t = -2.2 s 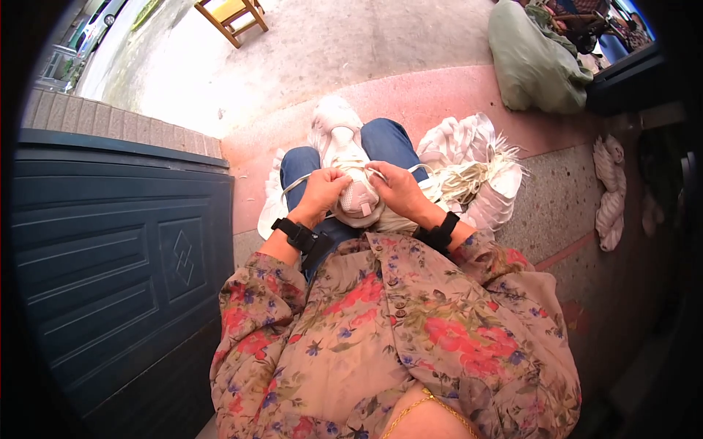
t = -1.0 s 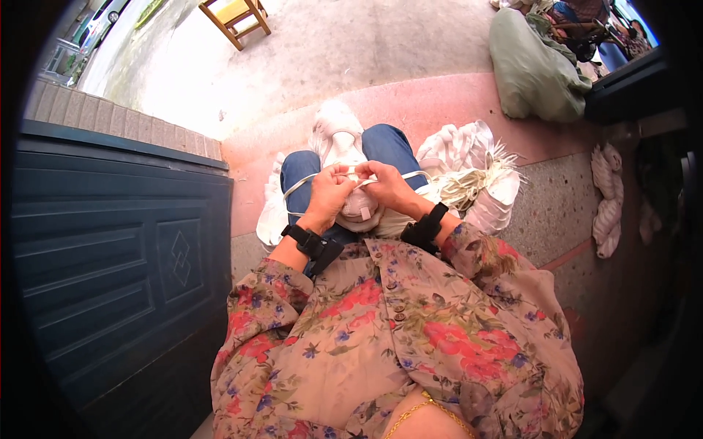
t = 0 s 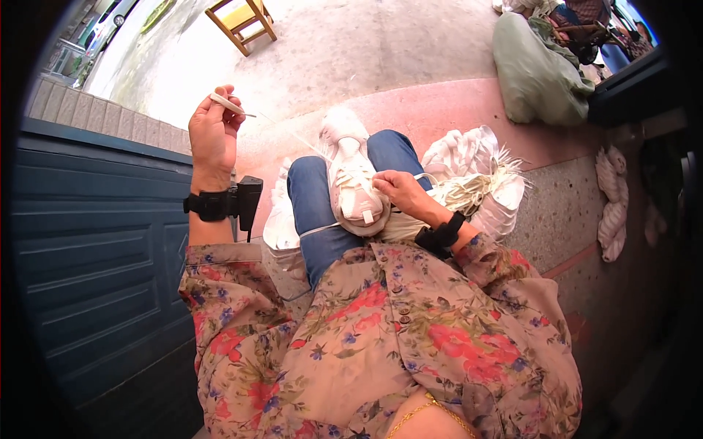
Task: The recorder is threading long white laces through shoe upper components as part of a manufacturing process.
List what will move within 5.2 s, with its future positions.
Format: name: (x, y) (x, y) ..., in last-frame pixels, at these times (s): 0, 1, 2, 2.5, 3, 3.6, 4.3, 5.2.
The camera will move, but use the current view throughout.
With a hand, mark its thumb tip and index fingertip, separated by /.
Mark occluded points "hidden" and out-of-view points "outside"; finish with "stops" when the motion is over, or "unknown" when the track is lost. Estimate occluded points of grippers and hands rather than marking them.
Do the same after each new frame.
left hand: (221, 90)/(232, 87) (237, 81)/(247, 77) (348, 190)/(349, 164) (240, 219)/(231, 194) (288, 187)/(290, 180) (351, 188)/(363, 168) (344, 199)/(338, 191) (309, 193)/(307, 184)
right hand: (377, 183)/(377, 184) (371, 175)/(376, 181) (365, 187)/(363, 183) (375, 157)/(378, 160) (467, 137)/(468, 130) (368, 184)/(381, 189) (384, 184)/(376, 176) (410, 162)/(415, 145)

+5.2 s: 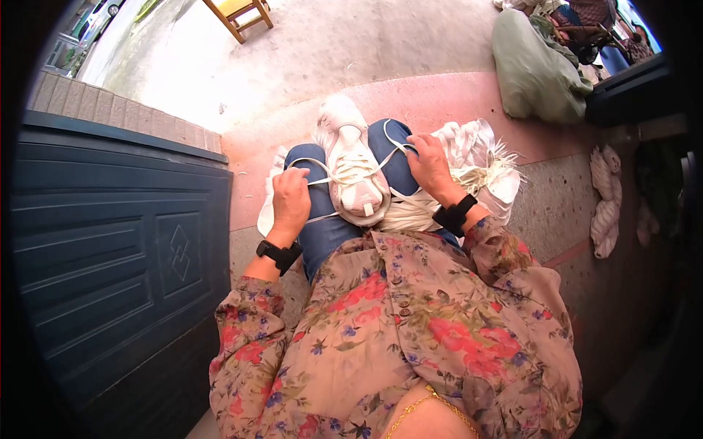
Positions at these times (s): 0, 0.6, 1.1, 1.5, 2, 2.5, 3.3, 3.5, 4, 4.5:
left hand: (305, 183)/(303, 173) (180, 147)/(189, 143) (324, 190)/(328, 192) (326, 193)/(327, 194) (325, 186)/(324, 186) (333, 186)/(328, 188) (327, 193)/(324, 183) stops
right hand: (408, 153)/(414, 136) (505, 93)/(503, 95) (431, 153)/(425, 149) (389, 180)/(391, 182) (382, 175)/(379, 176) (376, 179)/(386, 176) (380, 183)/(373, 176) (378, 179)/(375, 175) (414, 114)/(415, 123) (340, 189)/(342, 186)

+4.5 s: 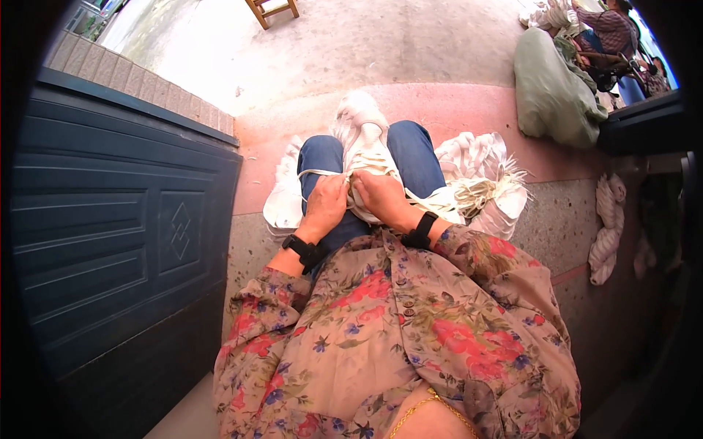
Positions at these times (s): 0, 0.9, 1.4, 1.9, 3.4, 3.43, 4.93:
white and pink shoe upper: (371, 173) (371, 182) (372, 183) (372, 197) (372, 197) (372, 197) (369, 180)
long white shoelace: (365, 167) (370, 174) (419, 174) (396, 199) (442, 174) (437, 173) (369, 172)
left hand: (347, 185)/(348, 177) (337, 178)/(340, 174) (341, 173)/(339, 172) (392, 178)/(390, 175) (348, 142)/(346, 148) (348, 152)/(349, 157) (334, 186)/(333, 188)
right hand: (358, 184)/(360, 181) (403, 217)/(407, 221) (543, 158)/(536, 166) (399, 260)/(400, 263) (454, 86)/(455, 113) (446, 82)/(447, 110) (402, 177)/(404, 180)

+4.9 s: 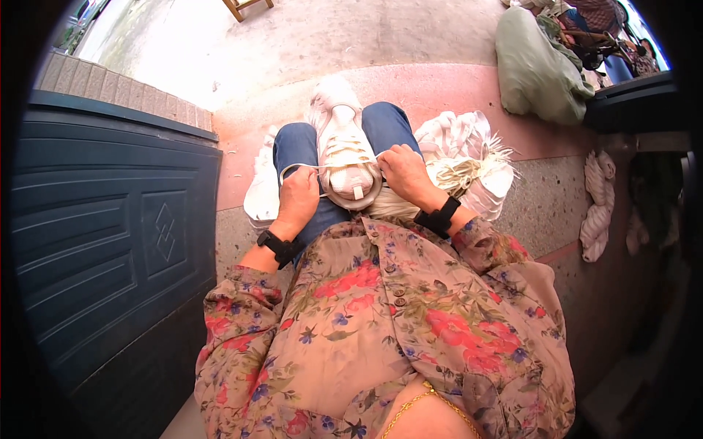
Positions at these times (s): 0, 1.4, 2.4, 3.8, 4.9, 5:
white and pink shoe upper: hidden hidden hidden (256, 192) (335, 153) (331, 156)
left hand: (313, 174)/(313, 177) (325, 182)/(327, 176) (346, 135)/(344, 138) (218, 201)/(219, 206) (283, 177)/(285, 180) (267, 186)/(266, 189)
right hand: (383, 161)/(386, 164) (376, 178)/(374, 176) (357, 129)/(359, 128) (395, 151)/(398, 154) (361, 132)/(363, 147) (357, 145)/(362, 161)

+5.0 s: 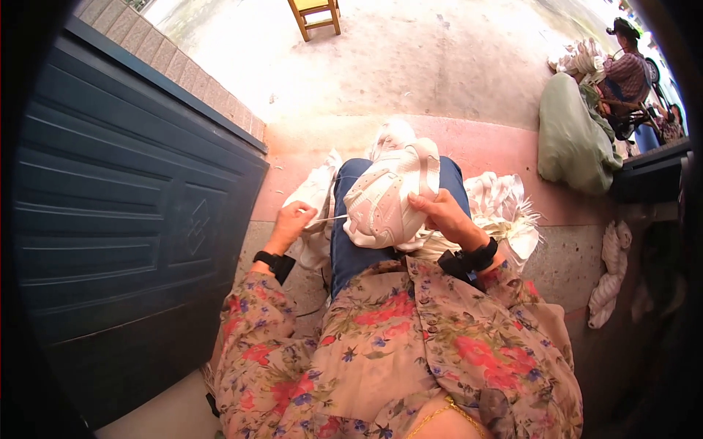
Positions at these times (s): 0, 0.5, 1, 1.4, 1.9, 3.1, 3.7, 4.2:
white and pink shoe upper: (391, 198) (408, 195) (394, 191) (380, 171) (376, 167) (294, 154) (315, 159) (393, 188)
stack of nested shoe uppers: (393, 136) (393, 136) (405, 145) (398, 141) (395, 139) (317, 114) (339, 126) (398, 134)
left hand: (320, 210)/(317, 212) (385, 244)/(393, 219) (378, 234)/(377, 220) (370, 214)/(367, 192) (363, 208)/(360, 176) (321, 193)/(292, 178) (332, 194)/(309, 177) (387, 231)/(397, 214)
right hand: (416, 193)/(416, 208) (446, 164)/(425, 169) (420, 229)/(411, 231) (412, 194)/(405, 191) (412, 183)/(409, 183) (344, 95)/(337, 85) (370, 103)/(367, 106) (475, 177)/(469, 175)

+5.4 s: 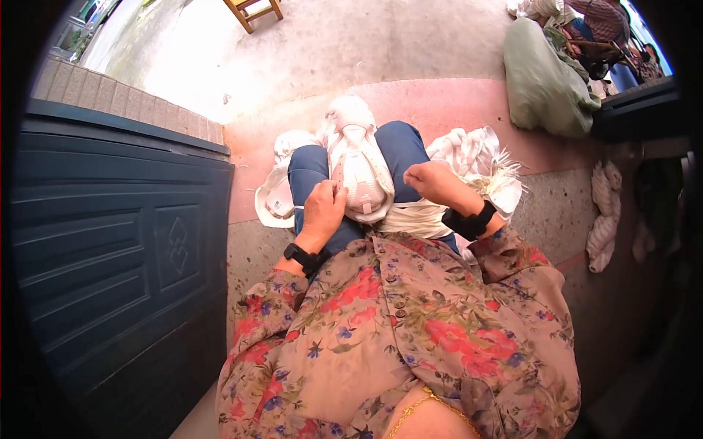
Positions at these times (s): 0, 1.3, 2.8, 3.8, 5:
long white shoelace: (403, 180) (359, 156) (353, 153) (366, 157) (380, 158)
left hand: (342, 190)/(334, 186) (355, 158)/(349, 160) (338, 153)/(338, 153) (97, 264)/(90, 257) (464, 193)/(460, 195)
right hand: (406, 175)/(412, 176) (367, 153)/(366, 151) (360, 152)/(360, 148) (546, 158)/(545, 153) (464, 193)/(466, 194)

